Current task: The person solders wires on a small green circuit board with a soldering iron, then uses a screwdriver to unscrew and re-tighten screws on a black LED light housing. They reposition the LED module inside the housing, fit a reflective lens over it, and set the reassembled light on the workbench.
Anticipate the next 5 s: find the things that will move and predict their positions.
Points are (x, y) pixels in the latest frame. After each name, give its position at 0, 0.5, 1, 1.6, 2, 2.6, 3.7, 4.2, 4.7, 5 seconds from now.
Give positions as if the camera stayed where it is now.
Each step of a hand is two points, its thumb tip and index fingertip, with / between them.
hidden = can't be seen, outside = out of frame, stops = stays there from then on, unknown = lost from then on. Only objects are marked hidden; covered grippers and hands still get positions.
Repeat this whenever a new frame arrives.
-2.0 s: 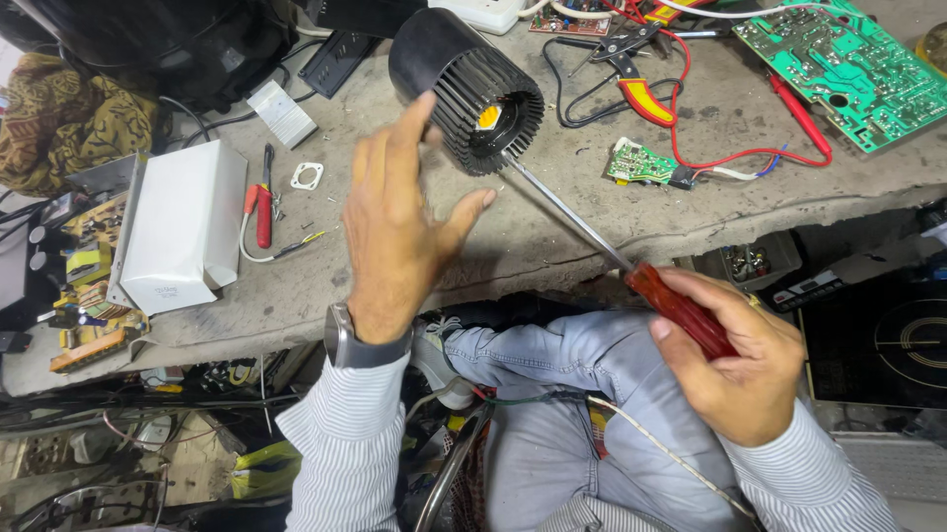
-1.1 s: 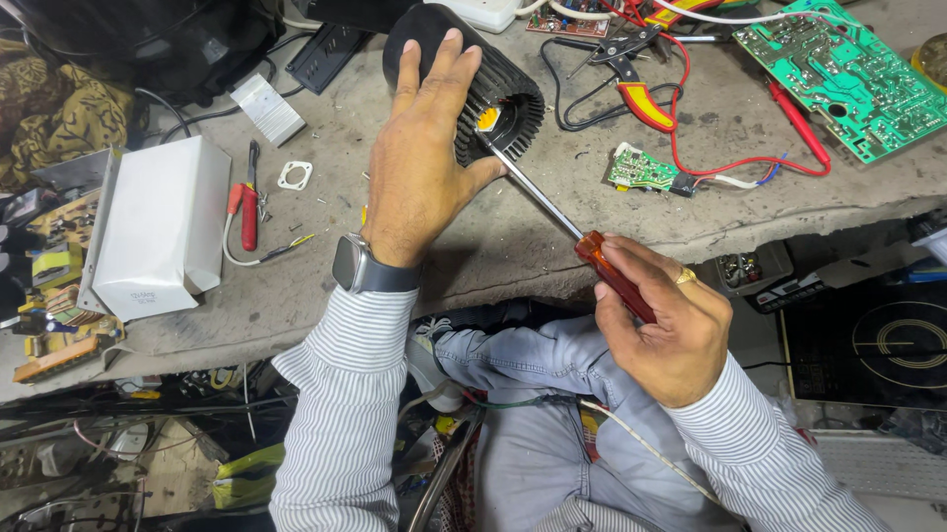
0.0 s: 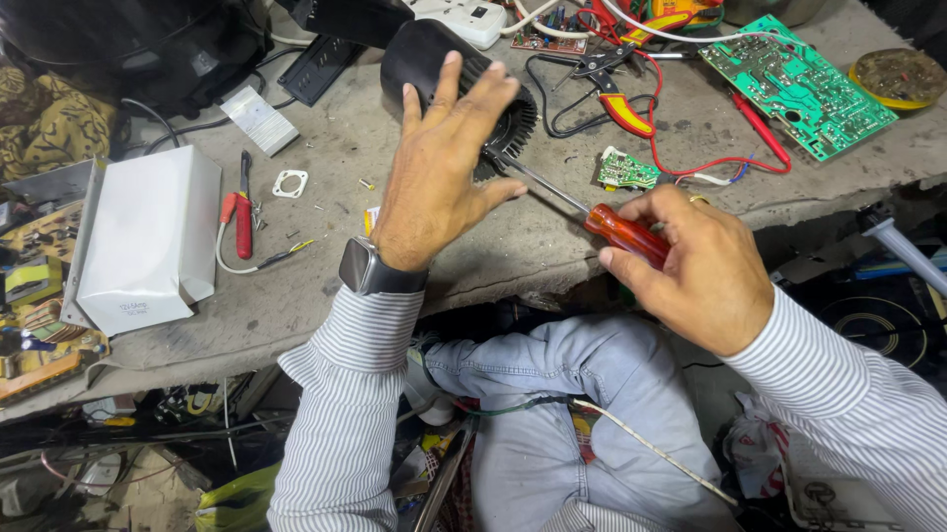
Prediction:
red-handled screwdriver: (595, 217) (601, 217) (584, 234) (603, 228) (607, 224) (602, 228) (753, 171) (742, 157) stops
left hand: (526, 195)/(517, 76) (507, 168)/(506, 160) (465, 89)/(444, 10) (458, 96)/(411, 19) (465, 108)/(413, 24) (467, 117)/(411, 28) (471, 126)/(417, 45) (455, 151)/(477, 135) (472, 187)/(472, 170) (475, 177)/(476, 158)
right hand: (612, 251)/(631, 220) (645, 285)/(658, 251) (623, 267)/(640, 236) (625, 262)/(644, 241) (629, 249)/(642, 242) (625, 218)/(608, 246) (759, 192)/(781, 176) (728, 270)/(750, 246) (767, 329)/(773, 320) (834, 340)/(825, 339)

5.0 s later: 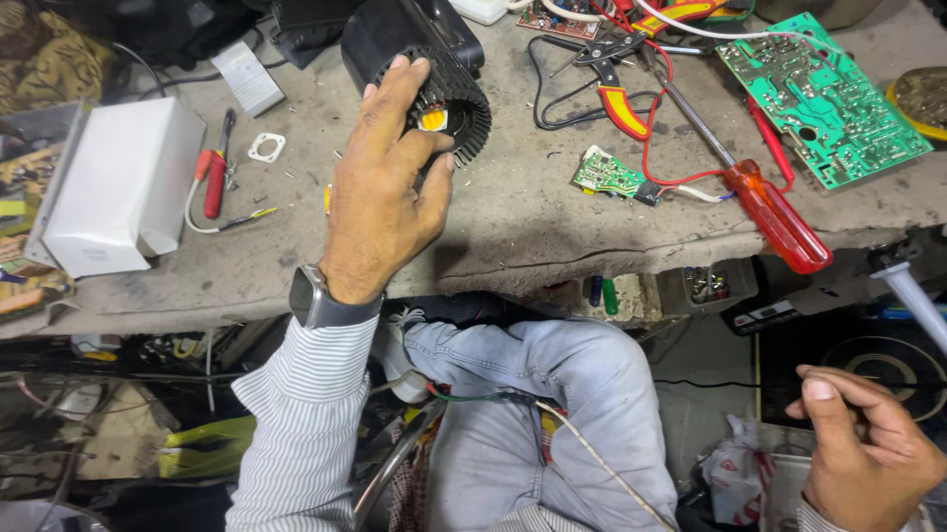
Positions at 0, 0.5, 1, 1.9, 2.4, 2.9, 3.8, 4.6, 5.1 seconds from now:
soldering iron with pale blue handle: (903, 284) (903, 284) (903, 284) (903, 284) outside (885, 232) (495, 128) (493, 131) (487, 130)
left hand: (444, 163)/(446, 143) (561, 237)/(522, 178) (580, 210)/(510, 155) (583, 202)/(512, 172) (582, 202)/(512, 177) (579, 199)/(516, 172) stops
right hand: (821, 386)/(812, 383) (945, 394)/(863, 379) (924, 367)/(854, 366) outside/(879, 337) outside outside (612, 125)/(621, 86) stops

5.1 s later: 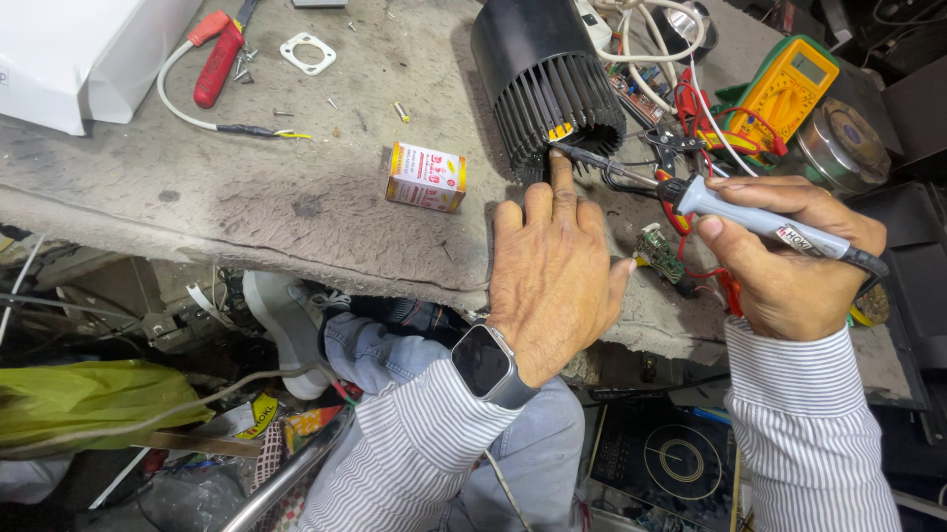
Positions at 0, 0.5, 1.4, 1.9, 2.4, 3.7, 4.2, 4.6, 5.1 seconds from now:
soldering iron with pale blue handle: (713, 205) (715, 200) (751, 218) (869, 297) outside (849, 421) hidden hidden hidden
silver reflector cone: (682, 27) (682, 27) (682, 27) (682, 27) (682, 27) (682, 27) (693, 63) (701, 93) (713, 132)
left hand: (628, 269)/(576, 212) (629, 268)/(576, 209) (626, 267)/(575, 209) (625, 267)/(572, 209) (606, 282)/(577, 224) (390, 65)/outside (470, 12)/outside outside (597, 144)/outside
right hand: (702, 219)/(728, 192) (705, 215)/(731, 185) (750, 230)/(773, 214) (875, 333)/(896, 314) outside (873, 402)/(859, 403) unknown

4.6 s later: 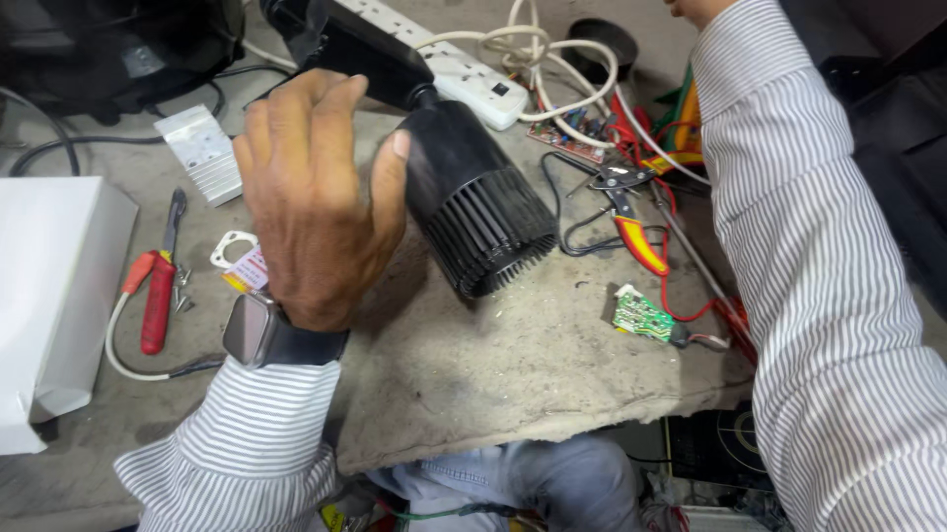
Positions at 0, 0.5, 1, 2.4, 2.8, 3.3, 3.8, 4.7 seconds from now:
black LED light housing: (471, 192) (471, 192) (471, 192) (477, 193) (476, 200) (446, 185) (440, 177) (452, 161)
silver reflector cone: (639, 108) (663, 142) (574, 235) (485, 239) (464, 212) (448, 178) (459, 174) (472, 181)
left hand: (395, 145)/(354, 88) (532, 268)/(463, 149) (605, 345)/(607, 234) (444, 275)/(500, 165) (469, 280)/(480, 149) (451, 273)/(437, 125) (455, 280)/(454, 151) (482, 284)/(463, 166)

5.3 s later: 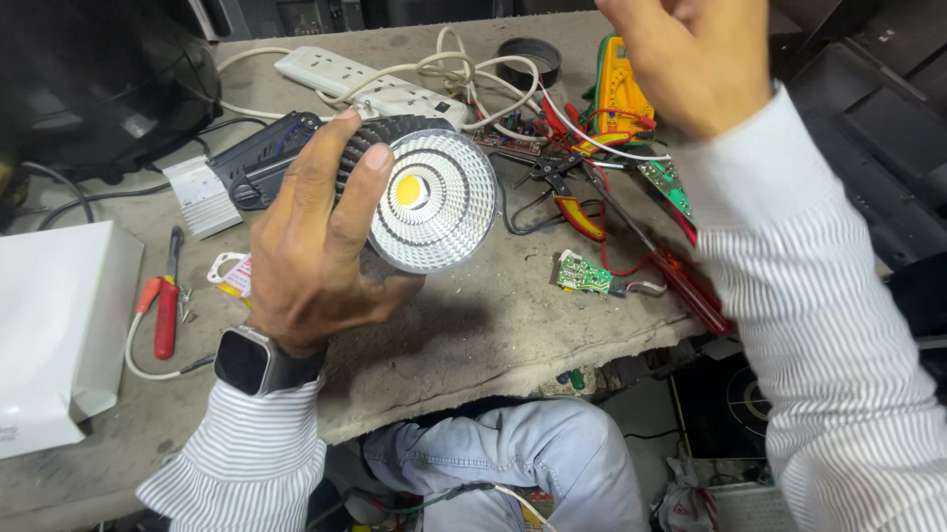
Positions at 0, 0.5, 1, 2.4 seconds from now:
black LED light housing: (377, 155) (374, 157) (386, 160) (362, 190)
silver reflector cone: (429, 199) (439, 216) stops
black retaining ring: (527, 62) (517, 59) (545, 42) (547, 300)
left hand: (422, 246)/(382, 148) (441, 273)/(383, 151) (438, 257)/(385, 164) (414, 267)/(372, 186)
right hand: outside (528, 72)/(525, 58) outside (529, 284)/(513, 234)

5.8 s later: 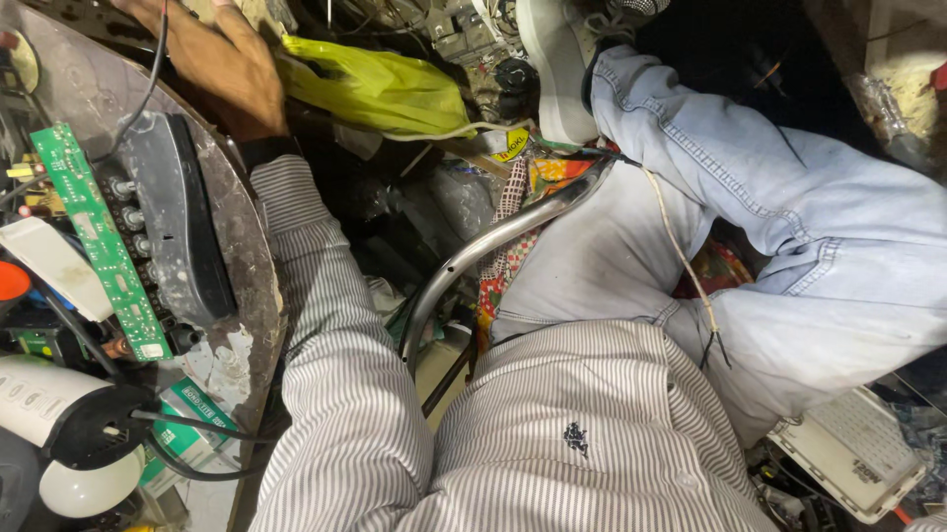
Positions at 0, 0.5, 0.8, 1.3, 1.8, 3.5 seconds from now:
left hand: outside outside (479, 18)/(463, 12) outside (640, 71)/(640, 44) unknown

